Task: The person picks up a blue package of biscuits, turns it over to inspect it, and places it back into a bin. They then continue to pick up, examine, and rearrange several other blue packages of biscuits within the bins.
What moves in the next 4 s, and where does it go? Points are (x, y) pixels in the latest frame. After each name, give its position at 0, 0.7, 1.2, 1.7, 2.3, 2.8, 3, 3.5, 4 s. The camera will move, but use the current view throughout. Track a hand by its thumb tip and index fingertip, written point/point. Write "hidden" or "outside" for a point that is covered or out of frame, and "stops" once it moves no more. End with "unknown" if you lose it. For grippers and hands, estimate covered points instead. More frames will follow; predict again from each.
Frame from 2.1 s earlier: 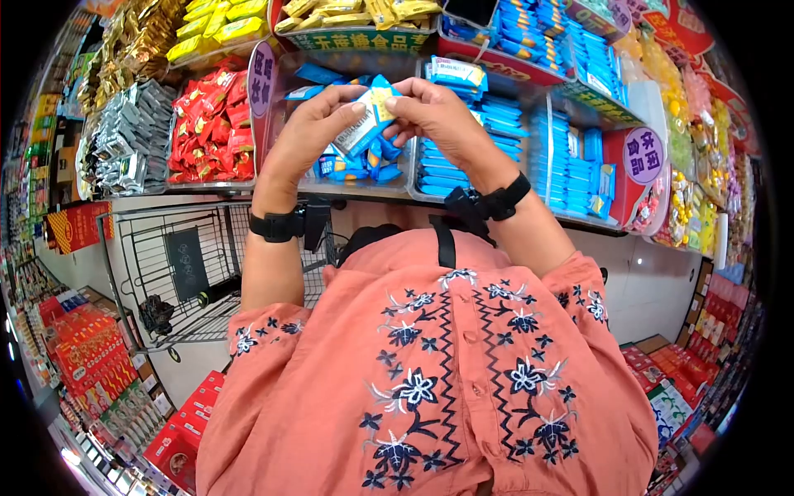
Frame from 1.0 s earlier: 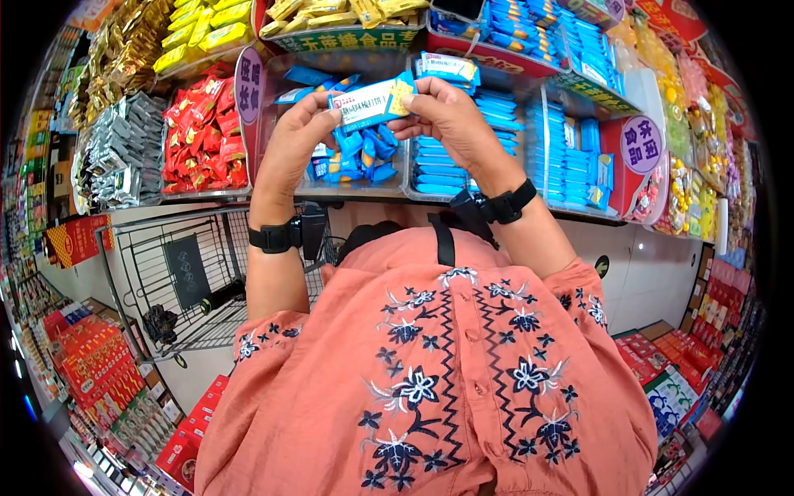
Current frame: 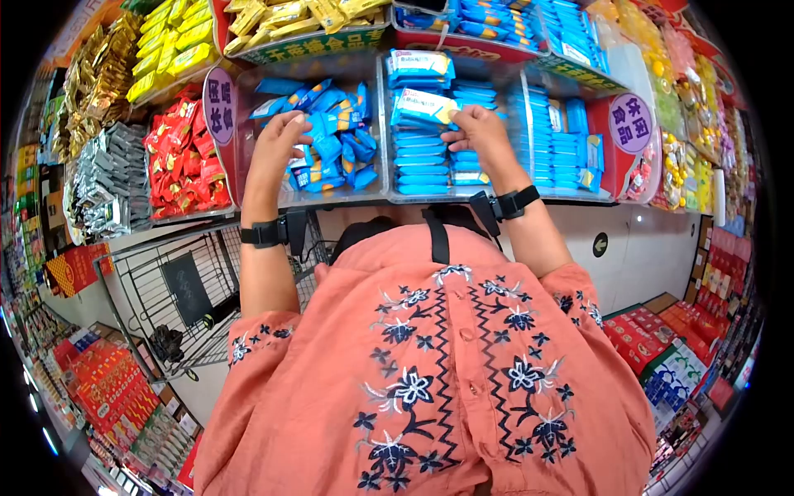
blue and white biscuit packet: hidden hidden hidden (334, 111) (373, 123) (385, 118) (391, 111) (435, 107) (434, 97)
left hand: (302, 116)/(306, 114) (309, 125)/(294, 120) (305, 130)/(298, 137) (365, 144)/(359, 136) (325, 113)/(334, 109) (338, 109)/(346, 105) (350, 107)/(354, 103) (394, 111)/(381, 104) (405, 108)/(393, 99)
right hand: (454, 110)/(454, 115) (465, 93)/(466, 101) (410, 118)/(407, 122) (363, 110)/(348, 114) (400, 101)/(377, 118) (414, 96)/(390, 113) (422, 100)/(406, 108) (455, 101)/(450, 107) (457, 97)/(457, 106)

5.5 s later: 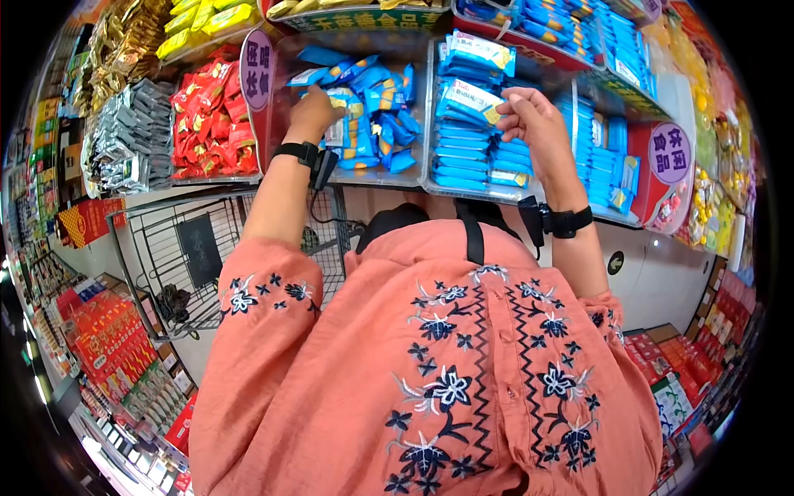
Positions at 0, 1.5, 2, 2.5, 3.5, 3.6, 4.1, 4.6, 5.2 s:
blue and white biscuit packet: hidden (392, 88) (460, 109) (468, 146) (460, 150) stops
blue and white biscuit packet: hidden hidden hidden hidden (315, 100) (326, 104) (393, 114) (407, 113) (439, 113)
left hand: (346, 113)/(313, 92) (382, 77)/(380, 78) (453, 99)/(447, 99) (377, 104)/(369, 104) (324, 115)/(300, 104) (329, 121)/(306, 105) (386, 146)/(377, 96) (400, 146)/(387, 95) (410, 123)/(408, 100)
right hand: (517, 95)/(505, 94) (412, 89)/(405, 96) (490, 100)/(490, 101) (489, 147)/(493, 150) (498, 134)/(498, 145) (485, 126)/(481, 135) (424, 105)/(415, 104) (446, 108)/(433, 105) (465, 126)/(469, 105)

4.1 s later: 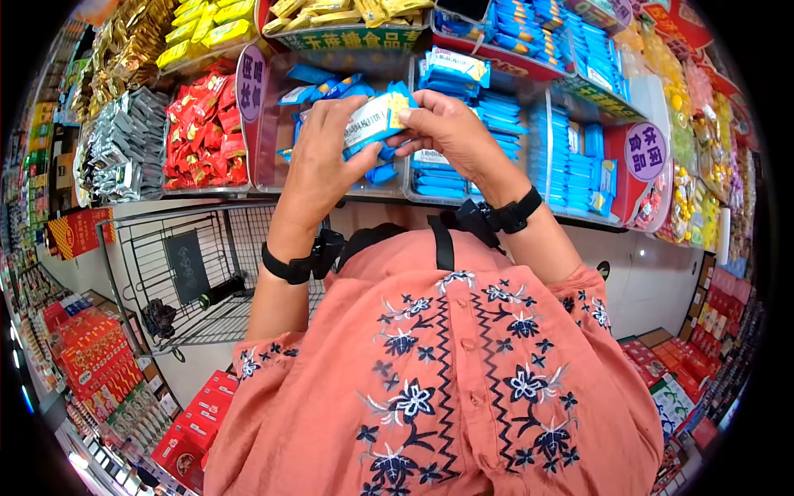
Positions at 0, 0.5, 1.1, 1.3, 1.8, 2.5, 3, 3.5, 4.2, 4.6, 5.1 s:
blue and white biscuit packet: (376, 120) (388, 120) (417, 119) (433, 131) (443, 152) stops
blue and white biscuit packet: hidden hidden hidden hidden hidden hidden (298, 98) (345, 109) (363, 111) (520, 84) (527, 103)
left hand: (369, 147)/(361, 100) (381, 147)/(370, 99) (391, 125)/(388, 104) (410, 134)/(402, 107) (326, 117)/(313, 106) (312, 118)/(310, 109) (312, 123)/(302, 111) (320, 110)/(324, 109) (325, 104)/(336, 104) (349, 100)/(356, 105) (398, 91)/(399, 94)
right hand: (403, 108)/(395, 110) (423, 111)/(412, 110) (442, 127)/(444, 108) (459, 136)/(458, 133) (463, 152)/(464, 159) (479, 145)/(482, 158) (457, 144)/(459, 154) (391, 91)/(383, 95) (399, 98)/(393, 99) (543, 98)/(537, 90) (538, 111)/(539, 105)

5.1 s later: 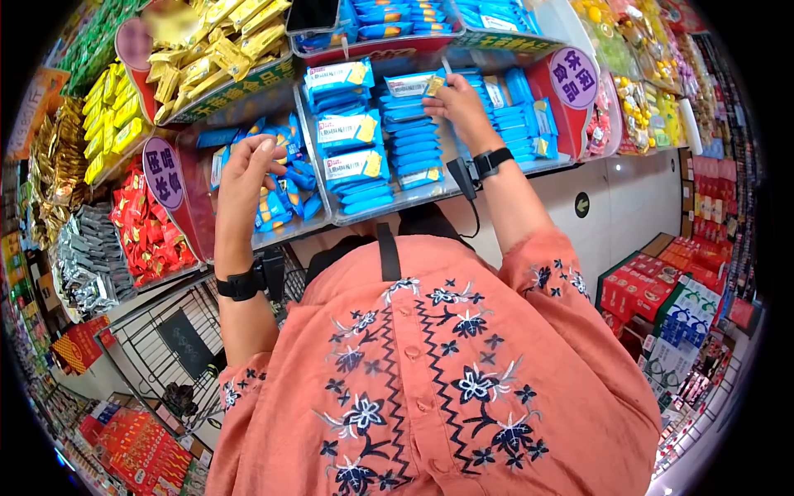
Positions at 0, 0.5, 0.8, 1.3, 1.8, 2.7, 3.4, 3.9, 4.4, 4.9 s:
blue and white biscuit packet: (414, 86) (400, 86) (397, 95) stops
blue and white biscuit packet: hidden hidden hidden hidden hidden (249, 151) (266, 153) (334, 162) (347, 168) (327, 179)
left hand: (269, 143)/(277, 140) (265, 166)/(272, 165) (232, 179)/(237, 176) (221, 204)/(221, 194) (235, 216)/(237, 207) (220, 175)/(228, 162) (247, 183)/(251, 170) (311, 167)/(304, 154) (280, 180)/(275, 171) (231, 206)/(229, 193)
right hand: (434, 86)/(436, 79) (419, 82)/(418, 75) (415, 81)/(421, 70) (372, 95)/(366, 89) (324, 130)/(318, 128) (260, 158)/(263, 160) (278, 160)/(278, 160) (366, 146)/(369, 146) (378, 162)/(387, 167) (352, 149)/(362, 157)

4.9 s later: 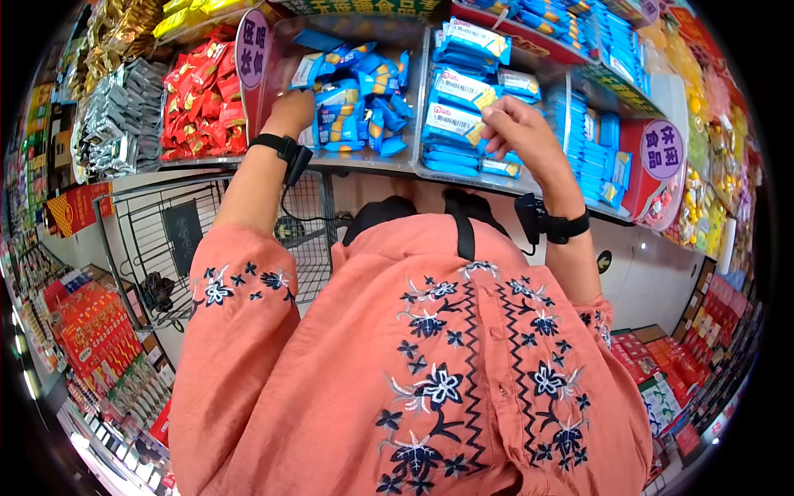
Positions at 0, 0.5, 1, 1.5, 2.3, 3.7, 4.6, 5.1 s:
blue and white biscuit packet: hidden hidden (370, 92) (408, 69) (415, 84) (464, 87) stops
blue and white biscuit packet: (305, 71) (305, 71) (305, 71) (305, 71) (305, 71) (320, 59) (332, 59) (387, 72)
left hand: (304, 112)/(306, 99) (294, 110)/(297, 93) (336, 62)/(331, 39) (368, 83)/(376, 85) (375, 89)/(384, 95) (324, 64)/(309, 54) (314, 76)/(312, 59) (362, 107)/(368, 83)
right hand: (485, 110)/(486, 122) (417, 109)/(417, 109) (379, 84)/(384, 96) (444, 71)/(431, 72) (456, 87)/(449, 88) (511, 105)/(510, 106) (463, 65)/(449, 73) (426, 46)/(395, 61)

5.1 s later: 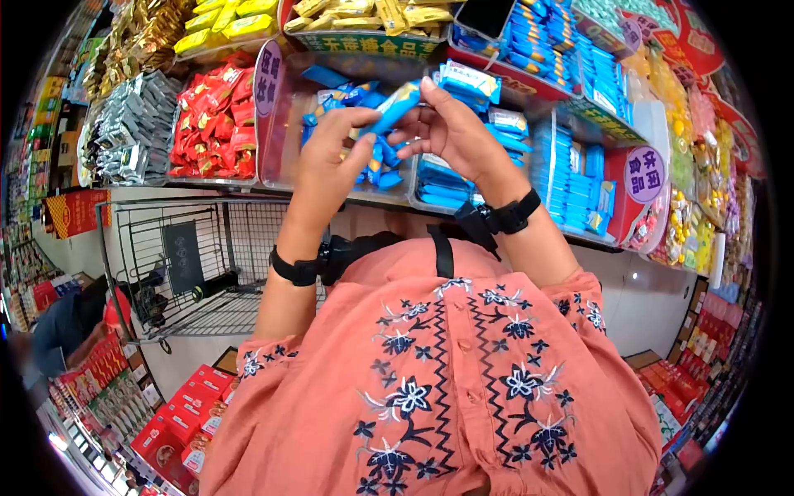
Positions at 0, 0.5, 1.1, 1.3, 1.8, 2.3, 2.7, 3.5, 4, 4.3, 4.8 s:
blue and white biscuit packet: (392, 109) (422, 109) (423, 108) (430, 101) (476, 114) (477, 74) stops
left hand: (369, 139)/(375, 118) (379, 113)/(372, 92) (391, 116)/(389, 105) (401, 104)/(398, 94) (414, 111)/(410, 107) (389, 111)/(386, 109) (310, 89)/(306, 86) (329, 101)/(323, 95) (324, 108)/(319, 105) (309, 107)/(310, 103) (341, 112)/(332, 108)
right hand: (426, 87)/(398, 100) (455, 106)/(440, 102) (460, 107)/(444, 106) (465, 103)/(455, 103) (501, 126)/(496, 127) (496, 82)/(497, 86) (510, 85)/(509, 95) (530, 121)/(524, 128) (521, 118)/(514, 125) (505, 111)/(496, 120) (511, 135)/(501, 142)

